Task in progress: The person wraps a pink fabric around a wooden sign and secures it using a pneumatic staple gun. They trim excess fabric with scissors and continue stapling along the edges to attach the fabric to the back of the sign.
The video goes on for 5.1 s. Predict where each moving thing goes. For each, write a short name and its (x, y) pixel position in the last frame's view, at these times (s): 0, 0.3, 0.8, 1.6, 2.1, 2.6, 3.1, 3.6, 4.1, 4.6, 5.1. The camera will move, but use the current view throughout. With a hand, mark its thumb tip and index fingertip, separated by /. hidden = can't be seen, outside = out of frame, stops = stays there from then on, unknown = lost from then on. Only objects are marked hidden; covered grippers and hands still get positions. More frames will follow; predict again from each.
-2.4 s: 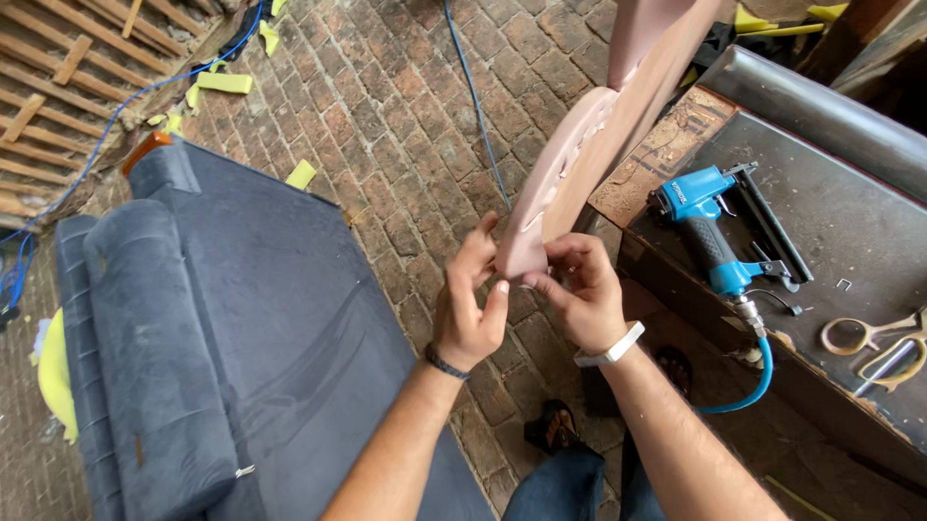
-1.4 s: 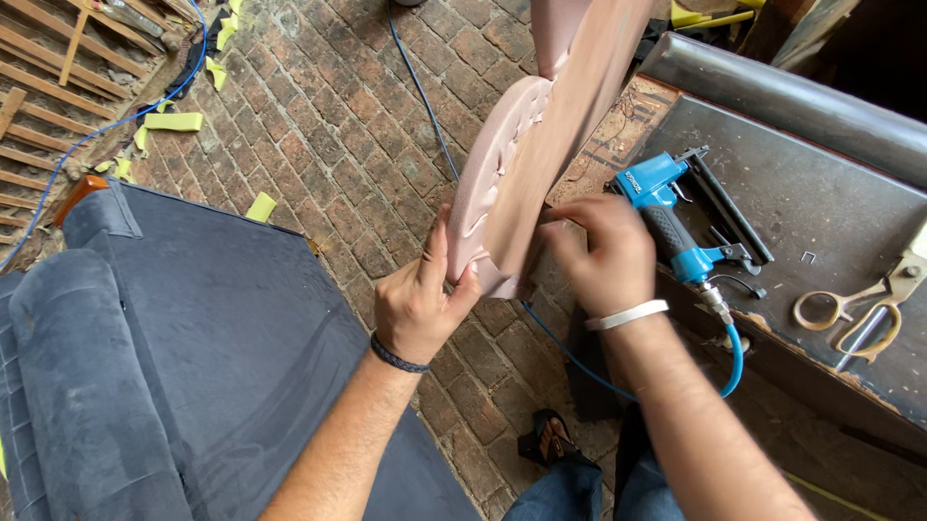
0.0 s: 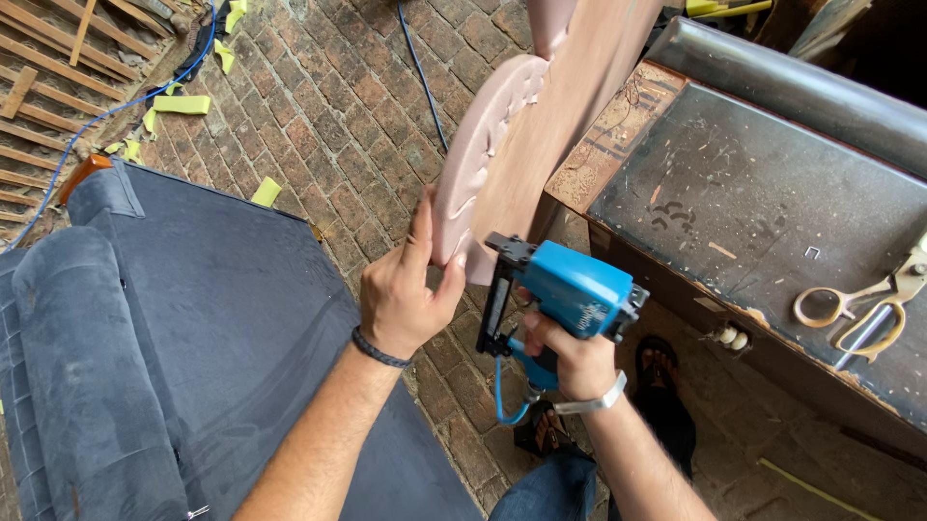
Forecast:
blue pneumatic staple gun: (558, 301) (562, 354) (525, 331) (526, 332) (520, 320) (681, 300) (846, 153) (827, 170) outside outside outside
pink fabric strip with grey backing: (549, 23) (549, 23) (549, 23) (549, 23) (549, 23) (549, 23) (549, 23) (549, 23) outside outside outside
left hand: (458, 257)/(418, 192) (473, 272)/(452, 256) (474, 264)/(455, 265) (456, 266)/(444, 252) (434, 280)/(443, 265) (482, 274)/(442, 230) (471, 263)/(422, 225) (458, 73)/(458, 31) outside outside outside
right hand: (535, 321)/(538, 291) (537, 352)/(529, 341) (504, 321)/(494, 315) (497, 326)/(486, 313) (491, 320)/(486, 313) (644, 300)/(625, 283) (808, 137)/(800, 147) (793, 146)/(792, 153) (824, 38)/(826, 12) outside outside

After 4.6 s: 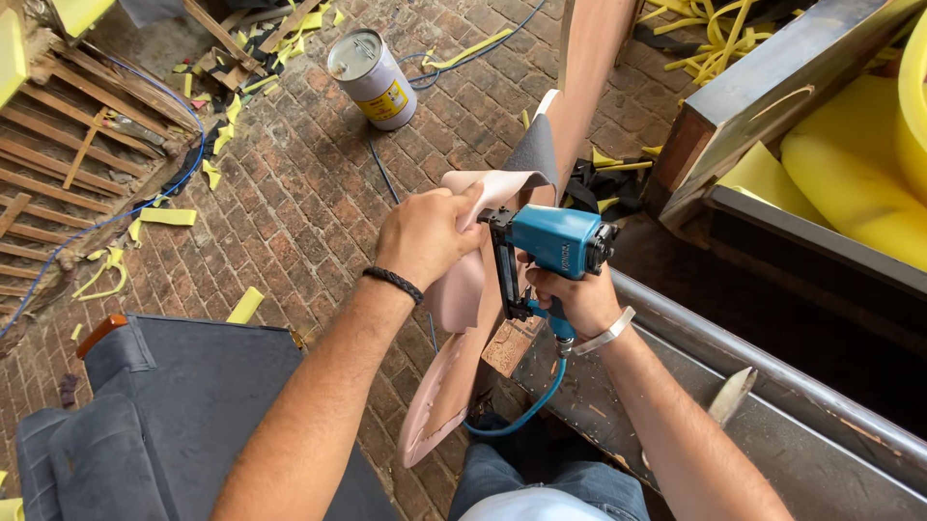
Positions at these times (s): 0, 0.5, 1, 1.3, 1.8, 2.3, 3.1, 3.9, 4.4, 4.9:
blue pneumatic staple gun: (550, 249) (567, 276) (537, 275) (530, 287) (590, 324) (603, 350) (609, 347) (600, 337) (522, 346) (516, 342)
pink fabric strip with grey backing: (478, 210) (474, 209) (478, 202) (477, 199) (453, 223) (451, 217) (467, 209) (467, 204) stops
left hand: (482, 232)/(481, 189) (461, 257)/(442, 208) (472, 261)/(444, 206) (476, 270)/(442, 204) (452, 316)/(444, 284) (449, 296)/(455, 276) (460, 277)/(439, 236) (460, 268)/(440, 256) (461, 271)/(435, 266) (461, 283)/(443, 255)
right hand: (533, 275)/(530, 254) (548, 300)/(544, 269) (530, 300)/(524, 266) (524, 308)/(519, 273) (568, 321)/(572, 318) (555, 340)/(567, 331) (465, 271)/(469, 264) (580, 330)/(617, 325) (514, 350)/(492, 330) (505, 343)/(490, 330)

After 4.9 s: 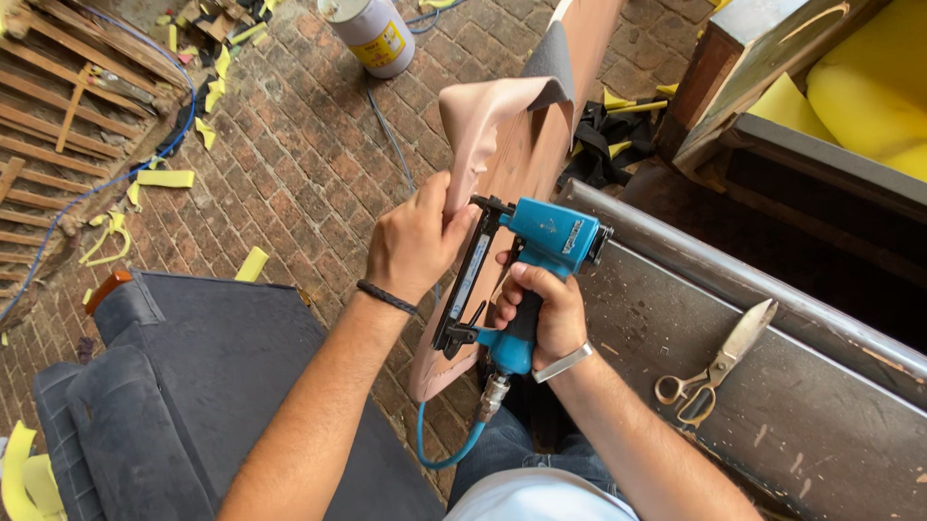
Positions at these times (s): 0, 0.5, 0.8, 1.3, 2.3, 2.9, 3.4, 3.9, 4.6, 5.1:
blue pneumatic staple gun: (533, 260) (525, 282) (524, 289) (527, 298) (522, 308) (527, 312) (536, 311) (526, 304) (528, 316) (554, 329)
pink fabric strip with grey backing: (475, 123) (466, 138) (464, 140) (460, 148) (463, 150) (461, 152) (458, 154) (455, 154) (451, 155) (459, 156)
left hand: (470, 209)/(450, 180) (473, 237)/(453, 239) (475, 246)/(452, 235) (468, 269)/(445, 230) (470, 259)/(451, 255) (443, 252)/(452, 236) (444, 251)/(454, 234) (449, 254)/(454, 255) (447, 252)/(453, 251) (451, 245)/(453, 248)
right hand: (519, 269)/(502, 259) (516, 289)/(496, 280) (512, 291)/(495, 286) (518, 304)/(503, 295) (506, 315)/(491, 303) (516, 318)/(499, 307) (525, 314)/(509, 308) (513, 307)/(501, 302) (515, 316)/(502, 314) (549, 321)/(536, 320)

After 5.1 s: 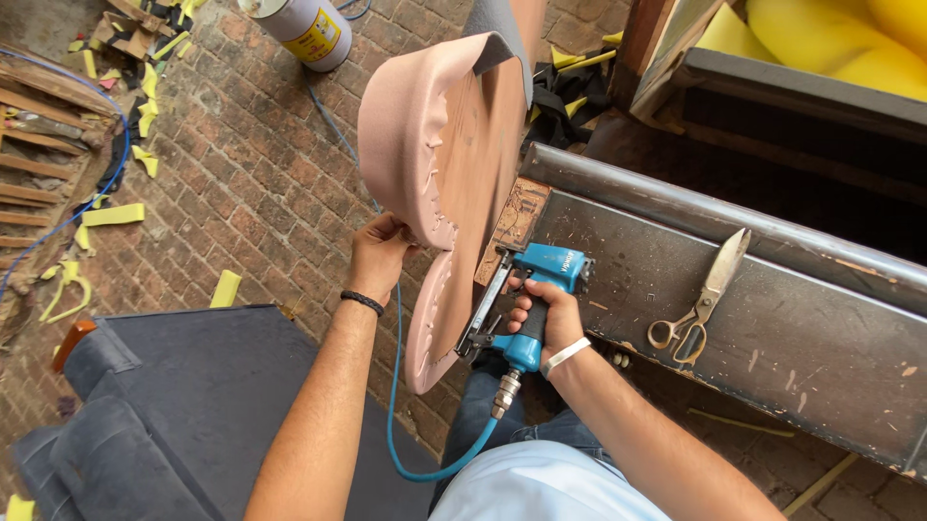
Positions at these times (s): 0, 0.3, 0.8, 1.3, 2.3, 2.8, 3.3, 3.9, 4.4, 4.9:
blue pneumatic staple gun: (533, 287) (573, 284) (597, 395) (508, 366) (270, 345) (265, 290) (327, 290) (324, 305) (357, 285) (361, 281)
pink fabric strip with grey backing: (406, 127) (436, 130) (469, 159) (468, 166) (453, 268) (400, 274) (401, 230) (415, 241) (413, 235) (414, 232)
left hand: (416, 224)/(419, 226) (438, 218)/(442, 209) (457, 211)/(470, 196) (432, 123)/(421, 64) (454, 173)/(501, 171) (407, 317)/(415, 375) (401, 247)/(410, 342) (410, 314)/(431, 326) (406, 295)/(426, 333) (408, 291)/(430, 336)
right hand: (528, 281)/(515, 283) (571, 271)/(552, 270) (571, 386)/(574, 353) (465, 359)/(501, 328) (265, 309)/(296, 325) (284, 258)/(282, 269) (333, 258)/(343, 274) (331, 272)/(330, 277) (352, 255)/(359, 262) (355, 251)/(362, 262)

